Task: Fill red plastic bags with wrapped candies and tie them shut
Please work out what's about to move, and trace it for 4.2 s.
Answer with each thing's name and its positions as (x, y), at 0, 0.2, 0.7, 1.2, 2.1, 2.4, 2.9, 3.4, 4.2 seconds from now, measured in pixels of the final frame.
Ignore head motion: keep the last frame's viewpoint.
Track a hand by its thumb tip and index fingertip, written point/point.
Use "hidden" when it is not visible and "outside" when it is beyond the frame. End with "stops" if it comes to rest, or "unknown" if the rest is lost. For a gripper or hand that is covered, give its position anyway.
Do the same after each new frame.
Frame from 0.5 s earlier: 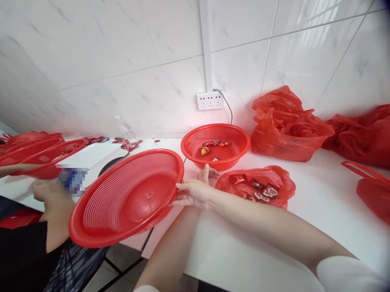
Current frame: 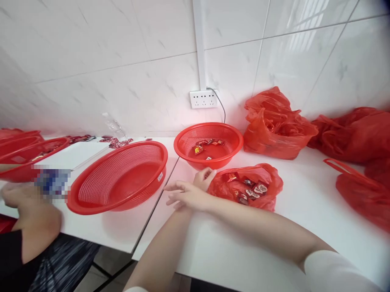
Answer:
red plastic bag of candies: (246, 187) (247, 188) (245, 190) (243, 188) (276, 189) (282, 173) (248, 159) (239, 167) (269, 199)
left hand: (217, 174)/(214, 174) (222, 179)/(220, 181) (223, 194)/(220, 194) (214, 188)/(211, 185) (245, 137)/(233, 135) (272, 174)/(264, 147) (242, 144)/(243, 140) (236, 143)/(231, 152) (280, 174)/(279, 174)
right hand: (165, 197)/(165, 192) (217, 201)/(212, 205) (275, 188)/(269, 187) (278, 190)/(273, 187) (277, 158)/(269, 139) (285, 140)/(276, 141) (293, 125)/(290, 114) (254, 166)/(241, 148) (273, 180)/(266, 176)

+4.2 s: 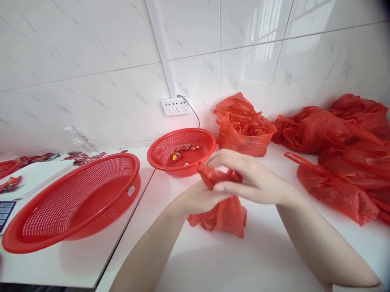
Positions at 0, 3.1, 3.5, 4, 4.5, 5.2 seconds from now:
red plastic bag of candies: (219, 204) (240, 179) (236, 160) stops
red and white candy packet with cartoon couple: (124, 151) hidden (210, 161) (214, 163) (222, 181) (226, 183)
right hand: (217, 186)/(213, 182) (251, 167)/(254, 166) (225, 158)/(218, 160) (222, 167)/(221, 173) (229, 181)/(226, 186) (230, 182)/(232, 191)

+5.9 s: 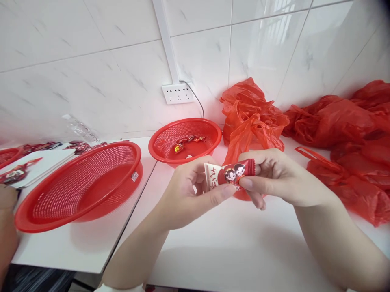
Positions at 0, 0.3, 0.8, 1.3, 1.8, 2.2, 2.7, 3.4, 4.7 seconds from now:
red and white candy packet with cartoon couple: (230, 174) (231, 179) (230, 178) (229, 177) (223, 175) (226, 178) (231, 176) (233, 160) (229, 172)
left hand: (236, 194)/(224, 188) (237, 214)/(226, 197) (238, 210)/(230, 195) (234, 199)/(229, 195) (234, 182)/(227, 182) (236, 189)/(224, 186) (230, 190)/(213, 184) (222, 169)/(218, 154) (238, 182)/(223, 175)
right hand: (240, 186)/(244, 190) (243, 182)/(242, 191) (241, 180)/(233, 186) (240, 178)/(236, 187) (234, 186)/(234, 189) (236, 199)/(237, 194) (236, 194)/(239, 192) (229, 171)/(241, 178) (245, 170)/(246, 179)

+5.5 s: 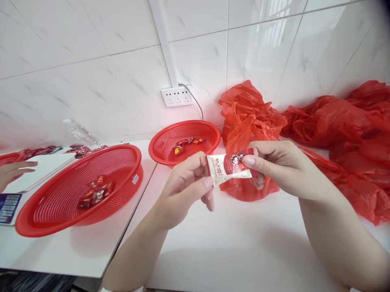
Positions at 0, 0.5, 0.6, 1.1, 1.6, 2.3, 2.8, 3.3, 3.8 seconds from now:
red and white candy packet with cartoon couple: (230, 166) (231, 165) (232, 166) (231, 165) (225, 168) (236, 188) (241, 192) (235, 190) (232, 190)
left hand: (216, 180)/(218, 181) (212, 175)/(212, 178) (212, 175)/(213, 177) (212, 175)/(213, 177) (215, 179)/(211, 182) (197, 189)/(206, 199) (201, 189)/(208, 199) (202, 179)/(202, 192) (202, 183)/(203, 196)
right hand: (243, 164)/(260, 179) (245, 162)/(260, 181) (246, 161)/(261, 182) (243, 163)/(259, 180) (238, 165)/(254, 176) (261, 169)/(260, 181) (270, 171)/(270, 186) (268, 171)/(267, 187) (260, 172)/(258, 185)

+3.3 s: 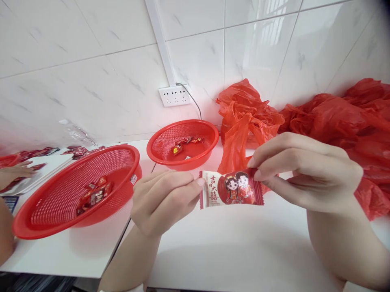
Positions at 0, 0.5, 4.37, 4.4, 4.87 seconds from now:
red plastic bag of candies: (245, 157) (245, 157) (245, 157) (261, 166) (304, 141)
left hand: (200, 178)/(200, 191) (199, 182)/(200, 195) (217, 140)/(201, 127) (225, 141)/(207, 128) (206, 123)/(213, 131)
right hand: (263, 169)/(262, 184) (256, 170)/(254, 182) (258, 140)/(260, 124) (257, 142)/(259, 130) (301, 102)/(291, 112)

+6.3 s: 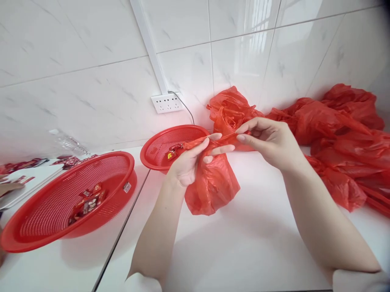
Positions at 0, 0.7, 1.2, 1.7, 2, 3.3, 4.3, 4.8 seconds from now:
red plastic bag of candies: (211, 182) (220, 178) (235, 181) (231, 183) (231, 164) (255, 163) (368, 143) (368, 143)
empty red plastic bag: hidden hidden hidden hidden hidden hidden (239, 114) (235, 83)
left hand: (208, 140)/(217, 137) (220, 160)/(225, 163) (226, 156)/(223, 166) (227, 155)/(231, 160) (204, 137)/(207, 142) unknown
right hand: (239, 137)/(238, 134) (225, 143)/(213, 142) (231, 144)/(227, 150) (241, 144)/(237, 154) (264, 112)/(263, 125) (266, 150)/(262, 150) (249, 123)/(241, 125) (247, 96)/(251, 79)

